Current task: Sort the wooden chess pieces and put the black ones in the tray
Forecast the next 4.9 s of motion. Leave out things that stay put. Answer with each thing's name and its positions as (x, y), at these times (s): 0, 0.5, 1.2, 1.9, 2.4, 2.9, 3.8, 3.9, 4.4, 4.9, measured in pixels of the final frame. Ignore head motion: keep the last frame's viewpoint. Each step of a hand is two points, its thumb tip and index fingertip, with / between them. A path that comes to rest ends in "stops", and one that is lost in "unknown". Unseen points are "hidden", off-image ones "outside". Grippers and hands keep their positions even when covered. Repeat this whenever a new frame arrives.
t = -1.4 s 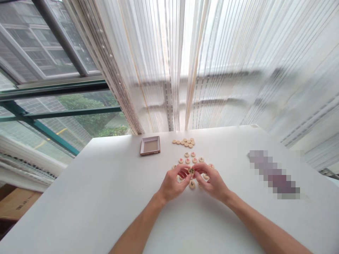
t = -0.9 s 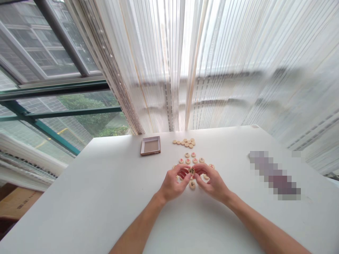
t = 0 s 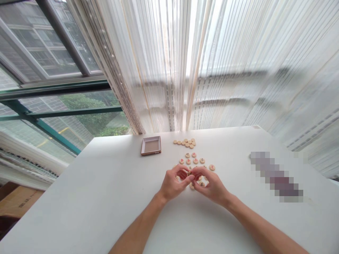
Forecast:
round wooden chess piece with black character: (192, 176) (193, 175) (192, 172) (193, 175) (193, 176) (192, 173) (190, 171) (190, 171) (193, 178) (194, 197)
left hand: (193, 177)/(190, 172) (190, 173)/(190, 172) (193, 177)/(192, 169) (193, 182)/(194, 173) (194, 182)/(194, 174) (193, 179)/(192, 171) (191, 174)/(190, 170) (191, 173)/(189, 170) (194, 179)/(194, 178) (195, 199)/(197, 200)
right hand: (194, 180)/(191, 174) (193, 179)/(191, 173) (197, 176)/(193, 170) (193, 176)/(194, 174) (197, 173)/(195, 175) (197, 178)/(193, 173) (195, 176)/(190, 172) (197, 174)/(192, 170) (219, 149)/(217, 149) (215, 150)/(213, 150)

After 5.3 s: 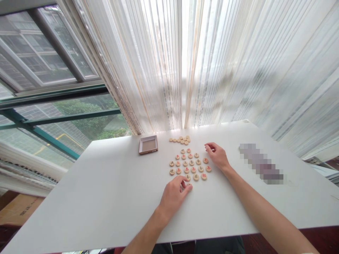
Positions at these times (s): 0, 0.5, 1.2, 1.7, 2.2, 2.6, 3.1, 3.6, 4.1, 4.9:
round wooden chess piece with black character: (171, 140) (171, 140) (172, 140) (172, 139) (176, 142) (186, 163) (185, 164) (171, 152) (188, 165) (187, 162)
left hand: (190, 186)/(189, 182) (189, 190)/(190, 187) (175, 144)/(176, 145) (173, 142)/(174, 139) (177, 146)/(176, 142) (187, 164)/(185, 165) (186, 166)/(183, 165) (168, 152)/(168, 150) (191, 167)/(189, 165) (187, 165)/(188, 161)
right hand: (207, 146)/(205, 146) (206, 146)/(205, 146) (207, 146)/(205, 146) (207, 145)/(204, 146) (202, 149)/(200, 147) (188, 168)/(185, 164) (189, 168)/(184, 163) (194, 162)/(190, 159) (193, 165)/(189, 164) (190, 167)/(186, 161)

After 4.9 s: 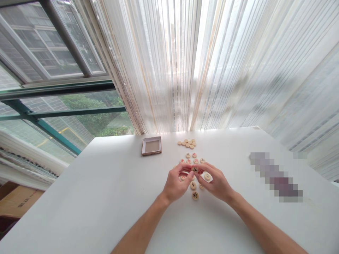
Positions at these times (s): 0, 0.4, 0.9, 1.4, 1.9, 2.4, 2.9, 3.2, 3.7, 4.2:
left hand: (195, 173)/(195, 168) (195, 173)/(194, 167) (195, 173)/(193, 168) (196, 176)/(197, 168) (197, 176)/(197, 168) (195, 173)/(195, 167) (195, 173)/(194, 168) (196, 175)/(195, 168) (181, 162)/(181, 158) (184, 164)/(185, 162)
right hand: (198, 175)/(193, 168) (199, 173)/(193, 166) (199, 172)/(196, 167) (199, 170)/(196, 169) (198, 173)/(196, 169) (198, 174)/(194, 167) (198, 174)/(195, 168) (197, 175)/(194, 170) (200, 170)/(200, 167) (200, 169)/(196, 167)

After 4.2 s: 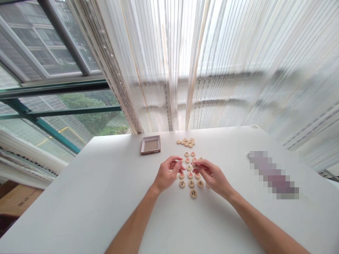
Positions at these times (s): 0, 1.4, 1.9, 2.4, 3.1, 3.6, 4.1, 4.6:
round wooden chess piece with black character: (194, 164) (189, 169) (192, 168) (192, 167) (193, 168) (194, 171) (193, 169) (191, 168)
left hand: (182, 162)/(183, 160) (193, 172)/(191, 171) (191, 169)/(192, 166) (192, 170)/(192, 166) (193, 173)/(193, 167) (194, 175)/(196, 170) (193, 173)/(193, 166) (192, 171)/(191, 167)
right hand: (198, 167)/(194, 165) (193, 176)/(188, 172) (194, 172)/(189, 165) (196, 171)/(190, 164) (195, 172)/(193, 168) (195, 169)/(194, 171) (196, 171)/(192, 167) (194, 174)/(191, 167)

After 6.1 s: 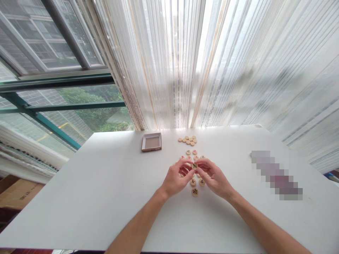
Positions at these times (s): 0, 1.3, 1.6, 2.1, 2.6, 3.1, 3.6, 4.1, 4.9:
round wooden chess piece with black character: (194, 166) (199, 164) (201, 161) (211, 183) (208, 194) (205, 192) stops
left hand: (196, 172)/(194, 164) (191, 170)/(193, 167) (187, 169)/(190, 168) (185, 166)/(188, 166) (183, 163)/(185, 162) (181, 162)/(183, 161) (179, 160)/(180, 160) (181, 143)/(182, 143) (181, 142)/(182, 139)
right hand: (198, 169)/(195, 164) (200, 165)/(199, 163) (202, 160)/(201, 158) (214, 185)/(212, 183) (210, 192)/(207, 194) (206, 190)/(206, 192) (209, 195)/(205, 192) (212, 195)/(207, 193) (222, 191)/(219, 188)

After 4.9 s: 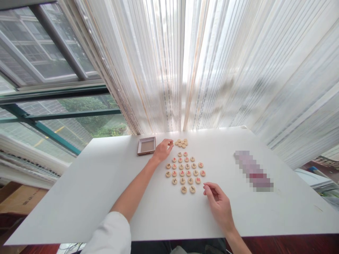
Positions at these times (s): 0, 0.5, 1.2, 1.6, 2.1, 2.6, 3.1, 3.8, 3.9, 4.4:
round wooden chess piece with black character: (172, 143) (185, 198) (184, 201) (184, 199) (184, 199) (183, 202) (184, 200) stops
left hand: (173, 145)/(174, 142) (186, 203)/(187, 197) (183, 202)/(185, 199) (182, 200)/(185, 195) (182, 200)/(183, 197) (180, 198)/(182, 197) (182, 199)/(183, 196) (184, 203)/(185, 196) stops
right hand: (206, 187)/(205, 186) (192, 204)/(186, 200) (188, 206)/(183, 199) (187, 206)/(183, 197) (187, 204)/(185, 197) (186, 207)/(184, 201) (186, 206)/(184, 196) (189, 201)/(185, 196) stops

